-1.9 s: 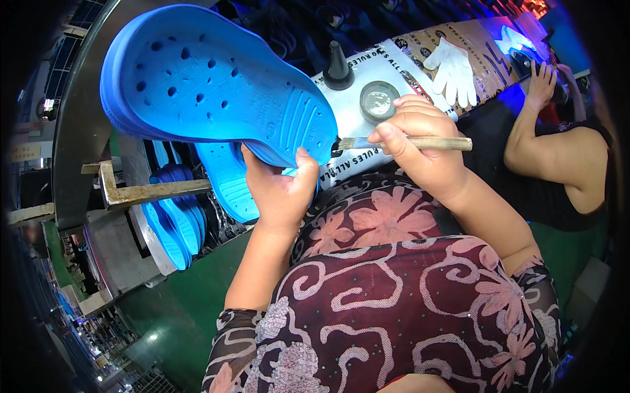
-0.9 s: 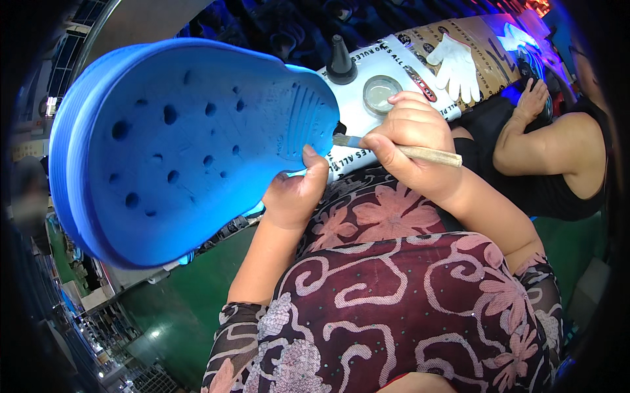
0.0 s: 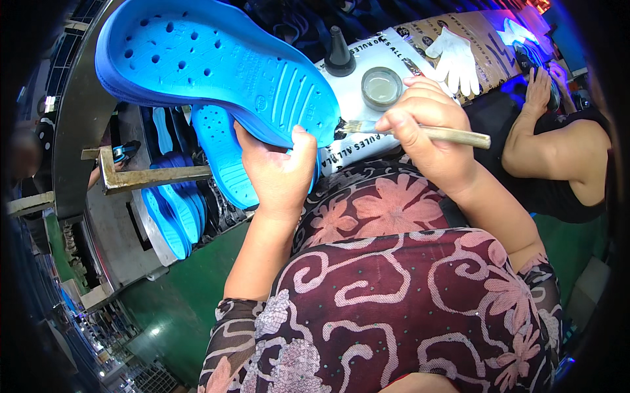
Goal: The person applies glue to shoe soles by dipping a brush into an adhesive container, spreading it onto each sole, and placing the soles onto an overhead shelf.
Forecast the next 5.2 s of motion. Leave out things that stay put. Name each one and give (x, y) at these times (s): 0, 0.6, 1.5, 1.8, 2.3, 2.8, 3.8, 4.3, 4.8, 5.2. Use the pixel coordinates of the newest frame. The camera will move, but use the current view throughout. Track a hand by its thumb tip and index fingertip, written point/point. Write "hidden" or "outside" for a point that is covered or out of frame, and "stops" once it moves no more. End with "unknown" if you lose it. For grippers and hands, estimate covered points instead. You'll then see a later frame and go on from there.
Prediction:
wooden-handled glue brush: (415, 133) (454, 118) (471, 118) (436, 113) (437, 123) (439, 121) (421, 143) stops
stack of blue shoe soles: (222, 74) (232, 16) hidden hidden hidden hidden hidden hidden hidden hidden
stack of blue shoe soles: (222, 155) (222, 155) (222, 155) (222, 155) (222, 155) (230, 152) (254, 60) (261, 67) (253, 73) (238, 75)
left hand: (303, 126)/(259, 97) (267, 121)/(239, 68) (280, 53)/(279, 52) (214, 201)/(206, 198) (224, 187)/(217, 187) (229, 182)/(219, 182) (317, 146)/(286, 114) (317, 146)/(292, 115) (320, 149)/(297, 123) (322, 145)/(296, 119)
right hand: (388, 115)/(393, 125) (427, 100)/(430, 112) (461, 103)/(454, 114) (426, 99)/(416, 113) (424, 111)/(416, 123) (428, 103)/(420, 120) (393, 132)/(399, 141) (397, 130)/(403, 135) (398, 138)/(404, 142) (400, 131)/(401, 140)

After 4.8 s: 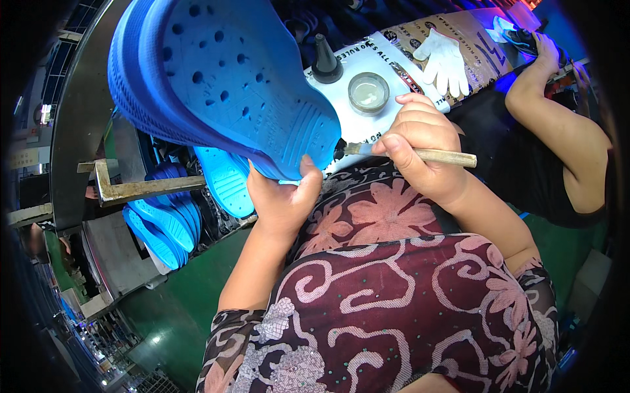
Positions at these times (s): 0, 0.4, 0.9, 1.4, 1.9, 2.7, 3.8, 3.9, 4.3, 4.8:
wooden-handled glue brush: (409, 154) (406, 152) (402, 150) (442, 152) (416, 184) (421, 160) (487, 118) (484, 118) (440, 111) (436, 107)
stack of blue shoe soles: (234, 90) (221, 92) (213, 96) (253, 113) (269, 104) (283, 105) hidden hidden hidden hidden
left hand: (306, 160)/(282, 135) (307, 156)/(280, 131) (304, 152)/(279, 129) (288, 157)/(288, 126) (284, 145)/(296, 124) (299, 145)/(311, 130) unknown
right hand: (380, 147)/(387, 150) (381, 140)/(384, 149) (379, 137)/(384, 146) (421, 143)/(397, 131) (376, 187)/(353, 151) (378, 147)/(369, 126) (490, 100)/(475, 113) (487, 101)/(472, 113) (439, 92)/(420, 109) (427, 92)/(421, 104)

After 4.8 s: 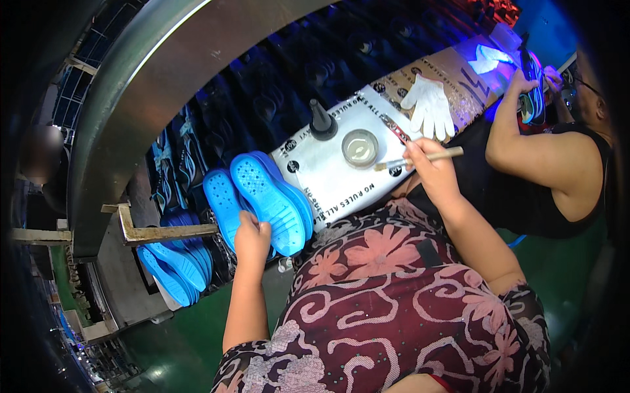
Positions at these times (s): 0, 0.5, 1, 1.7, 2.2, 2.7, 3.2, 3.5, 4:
wooden-handled glue brush: (418, 159) (378, 145) (387, 140) (394, 194) (386, 195) (384, 204) (375, 210) (385, 202) (422, 184)
stack of blue shoe soles: (272, 201) (270, 193) (281, 190) (252, 142) (240, 149) (237, 156) (220, 169) (221, 174) (199, 154)
left hand: (262, 224)/(253, 220) (270, 229)/(272, 222) (272, 235)/(272, 221) (308, 200)/(277, 174) (308, 202)/(283, 185) (309, 206)/(290, 190) (313, 202)/(301, 187) (312, 205)/(292, 189) (290, 206)/(269, 182)
right hand: (409, 146)/(404, 158) (364, 142)/(371, 146) (371, 133)/(374, 141) (380, 181)/(374, 188) (363, 189)/(368, 195) (356, 201)/(364, 199) (348, 209)/(359, 208) (358, 198)/(366, 200) (395, 179)/(397, 187)

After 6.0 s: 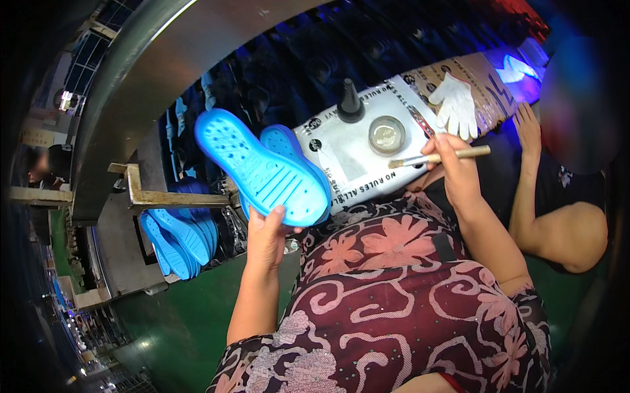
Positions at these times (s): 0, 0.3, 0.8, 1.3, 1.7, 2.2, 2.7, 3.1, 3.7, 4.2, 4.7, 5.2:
wooden-handled glue brush: (439, 157) (416, 184) (421, 181) (416, 186) (411, 190) (412, 192) (433, 184) (452, 177) (477, 183) (491, 181) (463, 180) (451, 178)
stack of blue shoe soles: (262, 169) (276, 122) (293, 114) (287, 119) (268, 126) (268, 152) (267, 122) (234, 142) (331, 75) hidden hidden hidden
left hand: (281, 205)/(275, 186) (320, 189)/(294, 162) (331, 190)/(316, 171) (333, 190)/(318, 174) (334, 189)/(325, 175) (340, 186)/(337, 168) (331, 183)/(320, 170) (302, 184)/(281, 154) (351, 184)/(329, 132) unknown
right hand: (438, 137)/(425, 153) (398, 173)/(397, 182) (399, 170)/(402, 180) (394, 176)/(398, 182) (388, 184)/(395, 187) (390, 182)/(392, 188) (416, 167)/(413, 178) (445, 156)/(432, 172) (475, 163)/(458, 178) (491, 163)/(475, 173) (461, 163)/(446, 175) (446, 159)/(433, 174)

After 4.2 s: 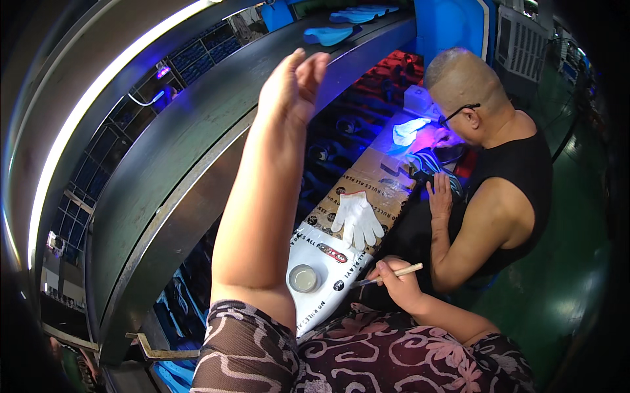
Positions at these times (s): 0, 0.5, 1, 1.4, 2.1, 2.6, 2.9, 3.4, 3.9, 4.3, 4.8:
wooden-handled glue brush: (388, 276) (365, 287) (355, 290) (348, 293) (348, 293) (313, 320) (314, 320) (316, 318) (312, 327) (310, 329) (314, 326)
stack of blue shoe soles: hidden (256, 324) (256, 324) (258, 322) (231, 309) (230, 285) (229, 285) (230, 285) (218, 287) (213, 287) (211, 286)
left hand: (294, 58)/(306, 64) (248, 329)/(237, 318) (251, 336)/(244, 332) (264, 337)/(252, 331) (264, 336)/(254, 319) (277, 327)/(258, 313) (275, 328)/(255, 313) (276, 330)/(255, 315) (276, 329)/(255, 318) (274, 328)/(252, 318) (269, 327)/(245, 317)
right hand: (378, 265)/(372, 278) (356, 277)/(351, 290) (344, 280)/(341, 293) (339, 280)/(337, 294) (337, 283)/(336, 296) (296, 317)/(305, 321) (296, 319)/(307, 322) (297, 319)/(307, 320) (297, 328)/(304, 325) (294, 327)/(302, 327) (300, 323)/(306, 326)

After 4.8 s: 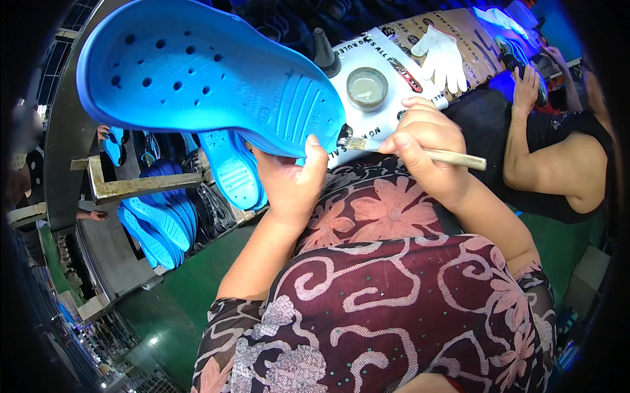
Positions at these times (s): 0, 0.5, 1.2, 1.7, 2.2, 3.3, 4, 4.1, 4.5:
wooden-handled glue brush: (415, 153) (429, 145) (472, 129) (480, 132) (462, 122) (415, 89) (434, 103) (438, 101) (438, 96)
stack of blue shoe soles: (215, 81) (211, 79) (189, 81) hidden hidden hidden hidden hidden hidden
left hand: (316, 140)/(276, 114) (322, 142)/(288, 116) (285, 119)/(251, 78) unknown
right hand: (395, 140)/(395, 150) (404, 131)/(405, 141) (454, 108)/(439, 124) (477, 112)/(461, 125) (461, 105)/(444, 117) (395, 75)/(388, 88) (429, 90)/(418, 98) (431, 88)/(421, 95) (430, 85)/(426, 90)

